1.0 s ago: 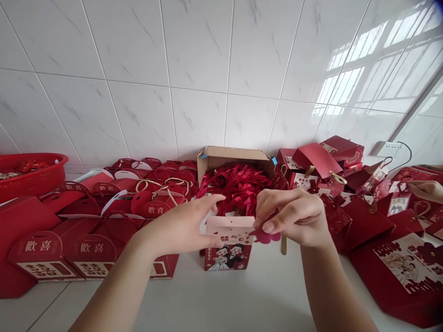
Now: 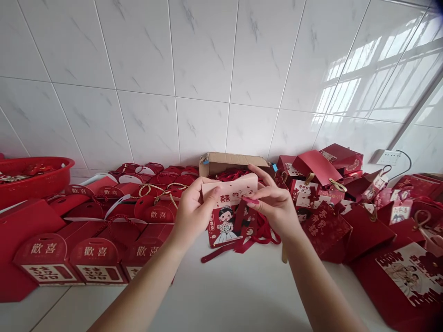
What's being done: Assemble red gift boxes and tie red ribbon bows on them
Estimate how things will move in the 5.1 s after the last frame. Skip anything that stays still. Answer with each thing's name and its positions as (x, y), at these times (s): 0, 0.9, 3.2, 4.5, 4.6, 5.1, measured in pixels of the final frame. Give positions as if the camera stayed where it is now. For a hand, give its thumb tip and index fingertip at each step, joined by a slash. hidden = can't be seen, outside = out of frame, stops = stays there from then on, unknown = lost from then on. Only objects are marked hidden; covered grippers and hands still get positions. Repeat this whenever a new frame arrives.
gift box with cartoon wedding couple: (230, 212) (233, 214) (255, 210) (256, 204) (259, 203) (235, 235)
dark red ribbon strap with flower tab: (242, 212) (238, 217) (257, 213) (246, 201) (239, 203) (206, 210)
left hand: (222, 186)/(220, 187) (229, 199)/(230, 195) unknown
right hand: (249, 203)/(253, 198) (242, 205)/(245, 201) (261, 198)/(278, 192) (258, 189)/(275, 191) (262, 188)/(280, 190) (237, 234)/(251, 226)

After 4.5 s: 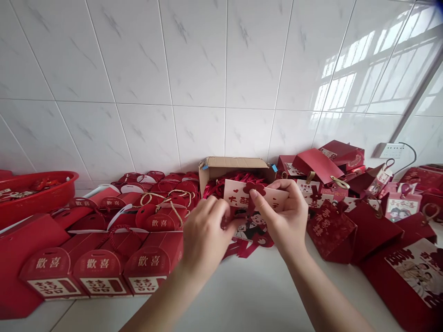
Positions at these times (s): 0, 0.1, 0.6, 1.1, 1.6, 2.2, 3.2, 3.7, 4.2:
gift box with cartoon wedding couple: (252, 208) (254, 207) (231, 241) (244, 228) (250, 227) (254, 221) (253, 212) (253, 216) (248, 217)
dark red ribbon strap with flower tab: (244, 205) (236, 207) (200, 218) (216, 246) (222, 240) (227, 242) (229, 258) (231, 270) (232, 262)
left hand: (235, 215)/(227, 220) (228, 210)/(224, 210) (176, 197)/(174, 194) (214, 228)/(230, 222) (226, 231)/(242, 221) (228, 234)/(244, 227) (212, 258)/(242, 231) (234, 257)/(251, 254) (238, 246)/(253, 248)
right hand: (253, 193)/(271, 194) (258, 191)/(276, 193) (233, 240)/(247, 231) (237, 251)/(249, 248) (242, 239)/(253, 239) (244, 234)/(254, 236) (254, 241)/(261, 252) (262, 242)/(269, 257) (256, 235)/(266, 249)

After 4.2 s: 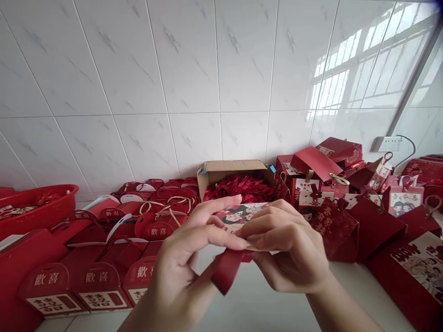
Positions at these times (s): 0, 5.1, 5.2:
gift box with cartoon wedding couple: (241, 221) outside outside
dark red ribbon strap with flower tab: (226, 269) outside outside
gold ribbon strap: hidden (298, 250) (308, 244)
left hand: (232, 252)/(246, 253) (210, 230)/(218, 212) (210, 232)/(217, 213)
right hand: (250, 240)/(259, 254) (285, 217)/(287, 217) (285, 218)/(287, 219)

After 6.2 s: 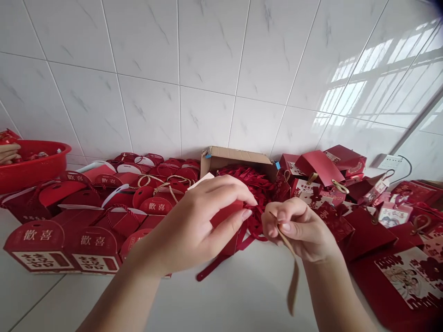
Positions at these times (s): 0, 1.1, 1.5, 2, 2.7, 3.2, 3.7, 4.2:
plain red gift box: (228, 226) hidden hidden (219, 225) (234, 229) stops
gold ribbon strap: (293, 263) (331, 274) (338, 274) (255, 231) (247, 226) (242, 229) stops
left hand: (242, 212)/(253, 214) (259, 224)/(273, 229) (258, 224)/(277, 235) (216, 210)/(216, 195) (238, 207)/(232, 204) (235, 207)/(228, 208) (235, 210)/(228, 210) (237, 206)/(232, 206)
right hand: (280, 228)/(284, 224) (284, 229)/(285, 229) (283, 234)/(280, 231) (267, 197)/(267, 199) (247, 210)/(243, 214) (245, 209)/(241, 213) (241, 208)/(236, 211) (245, 205)/(240, 207)

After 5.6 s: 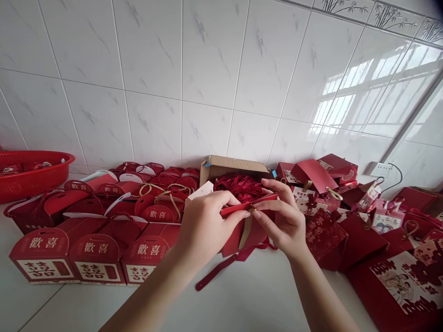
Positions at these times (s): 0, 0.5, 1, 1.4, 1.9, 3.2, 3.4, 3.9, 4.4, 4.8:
plain red gift box: (245, 227) (245, 227) (247, 228) (247, 228) (249, 237) (275, 214) (271, 209) (253, 231) (267, 229) (268, 225)
gold ribbon strap: (246, 231) (244, 232) (247, 234) (251, 234) (255, 237) (278, 229) (268, 222) (221, 213) (251, 249) (241, 233)
left hand: (246, 209)/(240, 214) (246, 210)/(240, 212) (248, 216)/(243, 215) (249, 216)/(243, 217) (252, 213)/(245, 213) (262, 226)/(259, 225) (249, 215)/(244, 202) (217, 201)/(193, 174) (244, 239)/(266, 233) (255, 216)/(258, 220)
right hand: (257, 213)/(255, 211) (257, 213)/(255, 211) (261, 215)/(256, 217) (266, 214)/(258, 216) (266, 212)/(261, 213) (278, 227)/(303, 227) (280, 223)/(304, 221) (266, 249)/(282, 245) (272, 251)/(288, 244) (269, 242)/(287, 240)

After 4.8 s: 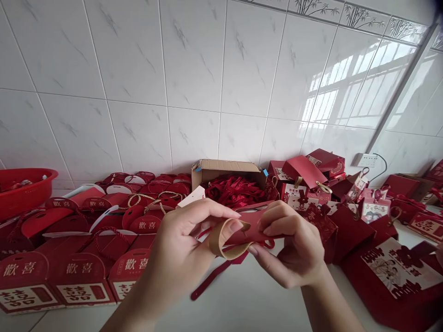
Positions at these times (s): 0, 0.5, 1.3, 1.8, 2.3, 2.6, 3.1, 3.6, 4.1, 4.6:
plain red gift box: (251, 229) (253, 228) (249, 234) (258, 233) (257, 233) (258, 233) (264, 232) (254, 220) (255, 224) (252, 218)
gold ribbon strap: (223, 240) (224, 242) (221, 240) (226, 245) (227, 244) (227, 244) (229, 252) (237, 282) (234, 283) (234, 252)
left hand: (236, 222)/(239, 225) (242, 228)/(243, 233) (232, 222)/(237, 224) (241, 233)/(242, 234) (240, 232)/(242, 235) (240, 233)/(241, 236) (245, 243)/(251, 244) (224, 255)/(261, 264) (234, 242)/(256, 252) (242, 241)/(254, 241)
right hand: (253, 246)/(268, 243) (255, 246)/(270, 241) (250, 250)/(266, 246) (255, 247)/(273, 237) (256, 247)/(272, 238) (255, 247)/(273, 238) (256, 249)/(274, 240) (259, 251)/(273, 255) (264, 261)/(278, 274) (260, 244)/(281, 254)

